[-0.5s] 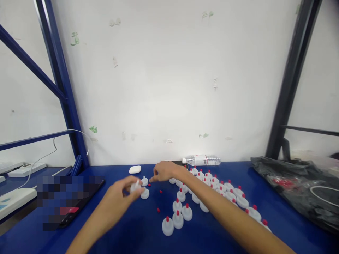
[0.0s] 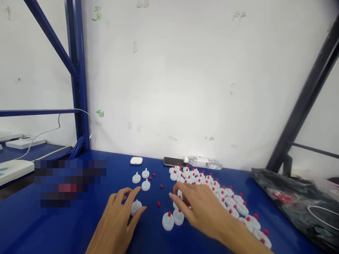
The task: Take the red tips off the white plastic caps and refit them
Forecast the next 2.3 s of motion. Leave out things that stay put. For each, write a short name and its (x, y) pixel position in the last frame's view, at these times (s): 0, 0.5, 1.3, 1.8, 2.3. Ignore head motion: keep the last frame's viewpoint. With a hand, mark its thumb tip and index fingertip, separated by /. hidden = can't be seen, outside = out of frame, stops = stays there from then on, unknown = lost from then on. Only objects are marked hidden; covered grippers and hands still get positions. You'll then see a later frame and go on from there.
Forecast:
white plastic cap: (168, 222) (168, 222) (170, 233) (170, 246) (147, 232)
small red tip: (169, 214) (169, 214) hidden hidden (166, 231)
left hand: (142, 207)/(143, 191) (166, 229)/(165, 225) (167, 237)/(175, 216) unknown
right hand: (173, 194)/(176, 198) (177, 204)/(181, 210) (175, 227)/(179, 237) (176, 216)/(191, 243) (172, 229)/(172, 221)

